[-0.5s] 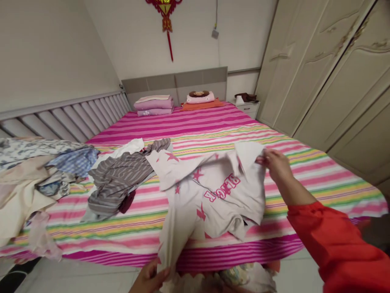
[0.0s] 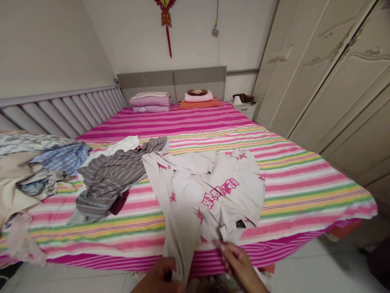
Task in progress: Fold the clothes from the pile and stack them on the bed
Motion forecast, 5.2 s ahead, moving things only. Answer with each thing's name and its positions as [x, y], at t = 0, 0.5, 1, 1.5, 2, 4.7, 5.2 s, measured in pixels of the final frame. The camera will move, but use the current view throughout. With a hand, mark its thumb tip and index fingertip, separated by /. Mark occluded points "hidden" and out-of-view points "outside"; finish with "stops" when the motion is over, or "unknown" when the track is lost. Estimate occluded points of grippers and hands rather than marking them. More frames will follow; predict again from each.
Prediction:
white T-shirt with pink stars: [207, 194] [213, 195] [222, 200] [215, 220] [210, 142] [197, 190] [196, 188]
right hand: [222, 241]/[225, 260] [227, 220]/[215, 221] [266, 229]/[246, 227] unknown

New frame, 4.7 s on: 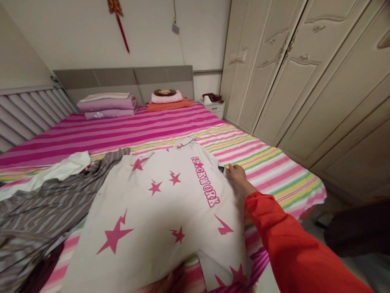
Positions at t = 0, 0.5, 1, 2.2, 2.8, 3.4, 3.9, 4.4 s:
white T-shirt with pink stars: [171, 212] [169, 210] [170, 209] [172, 213] [173, 209] [173, 209] [173, 207] [173, 204]
right hand: [227, 165]/[227, 167] [214, 158]/[215, 161] [223, 165]/[223, 165] [244, 253]/[245, 248] [218, 212]/[215, 201] [204, 191]/[205, 183] [207, 189]/[209, 182] [207, 189]/[208, 182]

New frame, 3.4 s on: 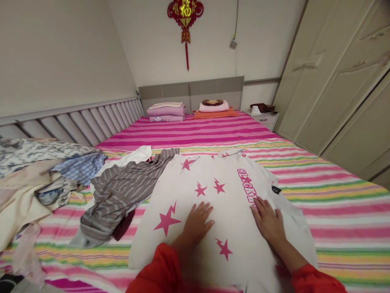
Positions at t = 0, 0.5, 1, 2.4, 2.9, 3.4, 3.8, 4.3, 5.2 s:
white T-shirt with pink stars: [216, 213] [215, 212] [215, 209] [213, 206] [213, 198] stops
left hand: [207, 218]/[210, 206] [174, 169]/[172, 167] [178, 160]/[174, 157] [172, 155]/[171, 151] [196, 172]/[196, 167] [194, 186]/[194, 179] [189, 183]/[190, 177] stops
right hand: [252, 207]/[251, 198] [255, 207]/[256, 199] [255, 206]/[256, 199] [254, 206]/[255, 199] [254, 206]/[254, 199] [254, 206]/[254, 198] [214, 186]/[212, 176] [258, 166]/[259, 163] [248, 210]/[244, 198]

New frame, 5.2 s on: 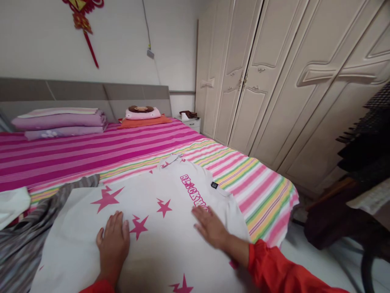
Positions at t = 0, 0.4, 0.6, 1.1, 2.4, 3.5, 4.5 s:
white T-shirt with pink stars: [158, 240] [158, 240] [158, 240] [158, 240] [158, 240] [166, 252] [162, 261]
left hand: [123, 223]/[121, 211] [120, 224]/[120, 214] [125, 224]/[121, 214] [99, 249]/[91, 239] outside/[145, 279] outside outside
right hand: [197, 220]/[191, 208] [225, 208]/[224, 199] [225, 210]/[224, 202] [226, 209]/[224, 202] [221, 213]/[219, 203] outside [245, 217]/[238, 222]

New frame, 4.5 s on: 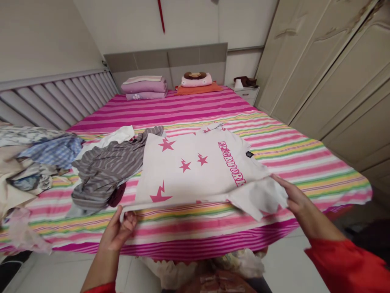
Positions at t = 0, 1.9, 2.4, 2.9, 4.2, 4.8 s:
white T-shirt with pink stars: [196, 175] [199, 186] [199, 187] stops
left hand: [124, 206]/[123, 210] [127, 215]/[122, 219] [193, 214]/[198, 202] [155, 192]/[152, 183] [188, 201]/[188, 197] [215, 191]/[213, 192]
right hand: [268, 177]/[260, 179] [279, 217]/[284, 231] [237, 212]/[238, 199] [248, 187]/[239, 174] [241, 228]/[234, 219] [245, 195]/[252, 185]

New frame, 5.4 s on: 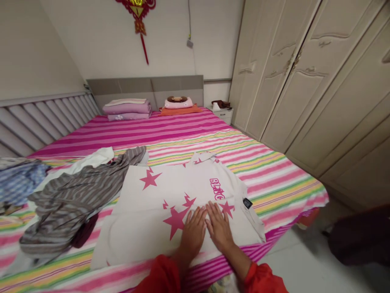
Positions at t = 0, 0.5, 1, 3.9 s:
left hand: [203, 223]/[207, 210] [130, 217]/[128, 207] [139, 207]/[138, 198] [115, 199]/[116, 199]
right hand: [210, 219]/[205, 205] [216, 218]/[214, 203] [227, 193]/[224, 186] [232, 185]/[232, 190]

